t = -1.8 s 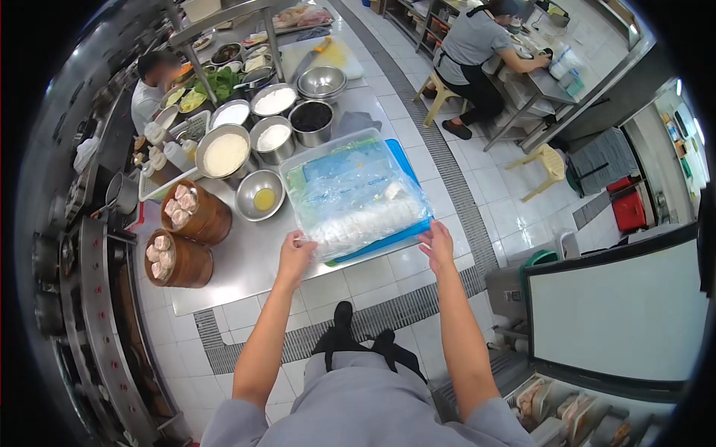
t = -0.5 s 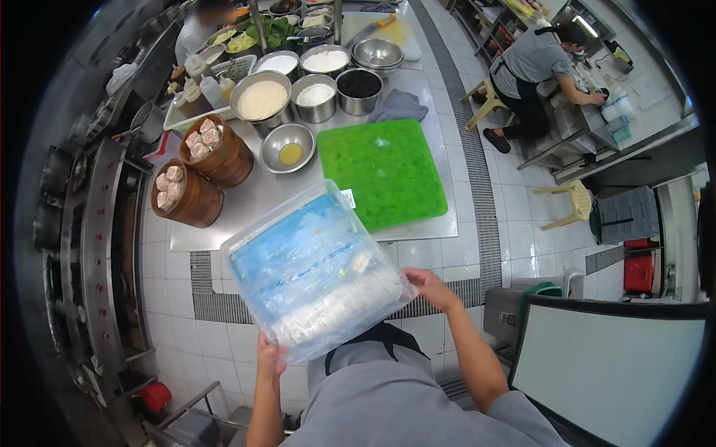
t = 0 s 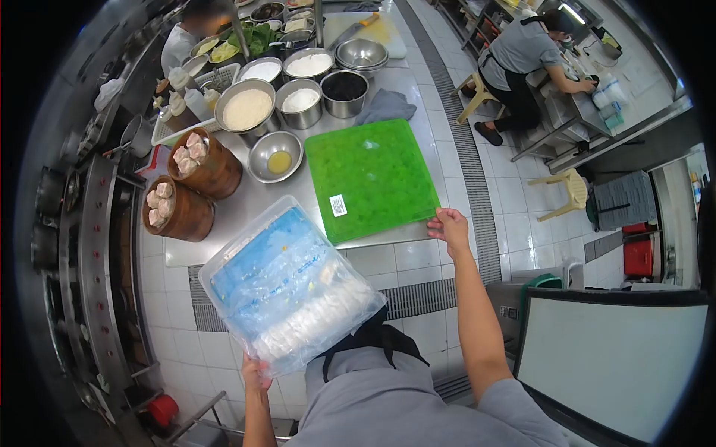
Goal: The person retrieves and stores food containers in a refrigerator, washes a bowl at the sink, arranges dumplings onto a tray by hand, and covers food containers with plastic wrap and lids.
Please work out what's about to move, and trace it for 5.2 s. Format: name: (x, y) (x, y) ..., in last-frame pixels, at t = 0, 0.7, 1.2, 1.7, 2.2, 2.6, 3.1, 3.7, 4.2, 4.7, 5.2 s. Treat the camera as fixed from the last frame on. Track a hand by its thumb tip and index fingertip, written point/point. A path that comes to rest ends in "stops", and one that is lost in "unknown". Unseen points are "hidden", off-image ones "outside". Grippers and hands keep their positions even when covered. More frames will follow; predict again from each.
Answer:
clear dumpling tray with blue lid underneath: (291, 286) (277, 300) (277, 303) (284, 287) (282, 281) (286, 283) (297, 276) (370, 234) (393, 187) (434, 188) hidden
clear plastic wrap sheet: (296, 293) (283, 306) (283, 309) (289, 294) (287, 287) (290, 289) (300, 284) (373, 241) (396, 193) (434, 195) hidden
green-lidded food container: (371, 180) (369, 178) (365, 179) (373, 184) (383, 193) (394, 211) (424, 233) (517, 322) (533, 335) (562, 304) (594, 343)
left hand: (261, 366)/(253, 332) (252, 369)/(246, 340) (247, 371)/(241, 343) (248, 351)/(245, 322) (245, 345)/(243, 316) (241, 343)/(242, 316) (248, 328)/(255, 301) (313, 283)/(322, 257) (339, 221)/(345, 203) (416, 178)/(399, 148) (569, 306)/(576, 315)
right hand: (437, 208)/(438, 209) (331, 176)/(348, 155) (373, 192)/(397, 179) (440, 216)/(440, 220) (403, 246)/(397, 244) (420, 264)/(417, 249) (452, 278)/(451, 261) (508, 364)/(514, 345) (515, 379)/(519, 365) (531, 359)/(538, 345) (557, 403)/(563, 390)

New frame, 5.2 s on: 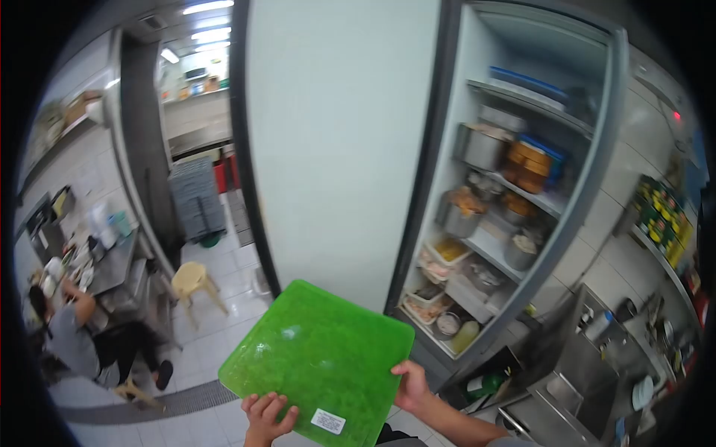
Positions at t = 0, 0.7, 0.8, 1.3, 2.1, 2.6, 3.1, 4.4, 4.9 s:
green-lidded food container: (319, 363) (516, 74) (525, 47) (512, 65) (520, 61) (529, 91) (527, 93) (555, 121) hidden
clear container with dark blue lid: (526, 87) (526, 87) (526, 87) hidden hidden (533, 67) (532, 75) (556, 112) hidden
left hand: (292, 408)/(299, 410) (477, 63)/(480, 25) (494, 53)/(499, 13) (504, 69)/(499, 41) (498, 66)/(495, 36) (520, 89)/(527, 66) (507, 86)/(524, 55) (485, 125)/(479, 90) (389, 310)/(376, 282)
right hand: (396, 367)/(380, 354) (578, 89)/(555, 82) (576, 74)/(547, 70) (561, 76)/(566, 85) (547, 78)/(546, 65) (549, 73)/(547, 54) (545, 99)/(551, 67) (514, 69)/(523, 52) (448, 333)/(443, 319)

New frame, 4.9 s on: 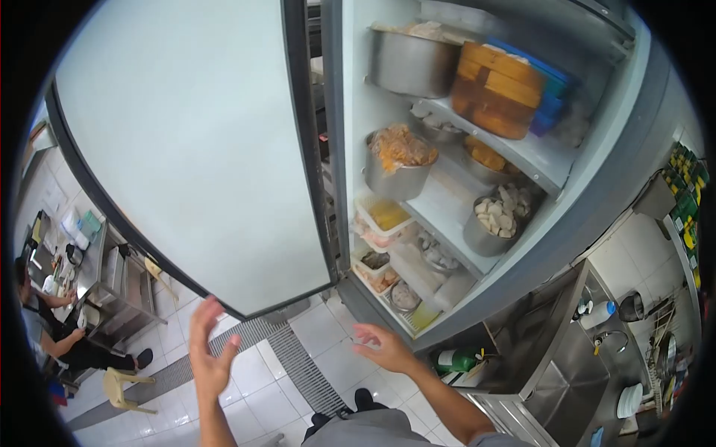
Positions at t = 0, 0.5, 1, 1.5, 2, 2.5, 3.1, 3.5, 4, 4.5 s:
clear plastic wrap sheet: hidden hidden outside outside outside outside outside outside outside (187, 402)
left hand: (235, 339)/(214, 304) (265, 401)/(251, 381) outside outside outside outside outside outside unknown
right hand: (356, 347)/(355, 325) (289, 362)/(281, 345) (261, 426)/(246, 415) outside/(280, 444) outside outside outside outside outside (188, 410)/(179, 397)

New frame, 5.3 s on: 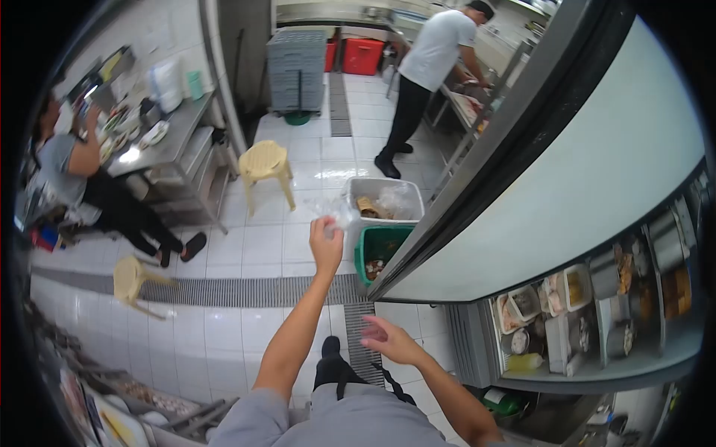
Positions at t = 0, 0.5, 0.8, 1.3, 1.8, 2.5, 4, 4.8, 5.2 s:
left hand: (337, 230)/(332, 221) (375, 229)/(373, 215) (395, 321)/(401, 312) (548, 331)/(553, 325) (610, 302)/(611, 295) (666, 308)/(673, 267) unknown
right hand: (364, 344)/(364, 318) (456, 373)/(470, 362) (506, 360)/(514, 353) (553, 358)/(559, 347) (647, 339)/(658, 334) unknown

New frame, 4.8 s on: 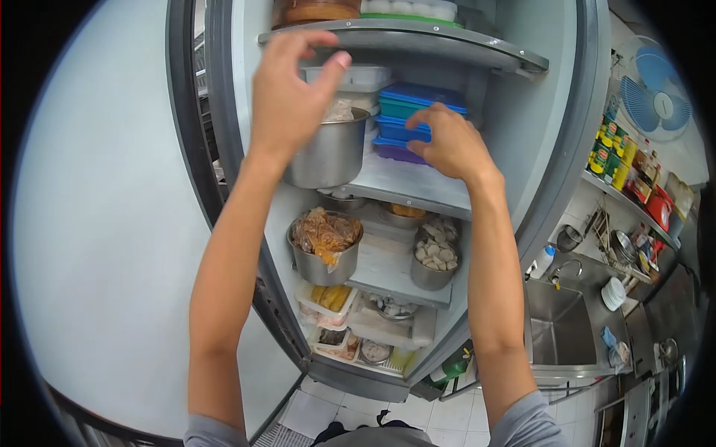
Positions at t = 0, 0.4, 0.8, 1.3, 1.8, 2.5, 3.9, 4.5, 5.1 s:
teal and blue lidded container pair: (416, 105) (416, 105) (418, 99) (415, 108) (417, 102) (415, 102) (416, 139) stops
blue lidded container: (398, 139) (398, 139) (398, 139) (387, 139) (436, 147) (457, 136) (362, 425) outside hidden
left hand: (346, 58)/(325, 37) (329, 152)/(327, 141) (351, 163)/(355, 153) (422, 169)/(427, 152) (427, 161)/(423, 140) (448, 149)/(455, 123) outside unknown
right hand: (417, 142)/(419, 125) (437, 135)/(431, 122) (452, 127)/(446, 112) (447, 139)/(441, 124) (471, 108)/(463, 96) (450, 95)/(452, 83) (421, 336)/(396, 329) outside unknown

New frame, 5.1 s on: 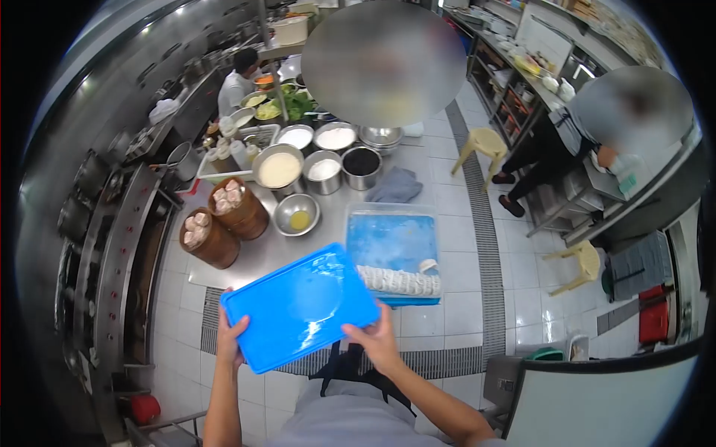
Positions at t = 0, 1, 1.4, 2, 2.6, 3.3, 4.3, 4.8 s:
blue lidded container: (300, 307) (259, 284) (285, 261) stops
small steel bowl with yellow residue: (296, 215) (297, 213) (372, 280) outside outside outside outside outside
left hand: (250, 318)/(233, 290) (230, 288)/(224, 278) (250, 265)/(243, 258) (252, 294)/(251, 293) outside outside outside outside
right hand: (345, 328)/(364, 301) (322, 225)/(324, 227) (394, 303)/(398, 299) outside outside outside outside outside

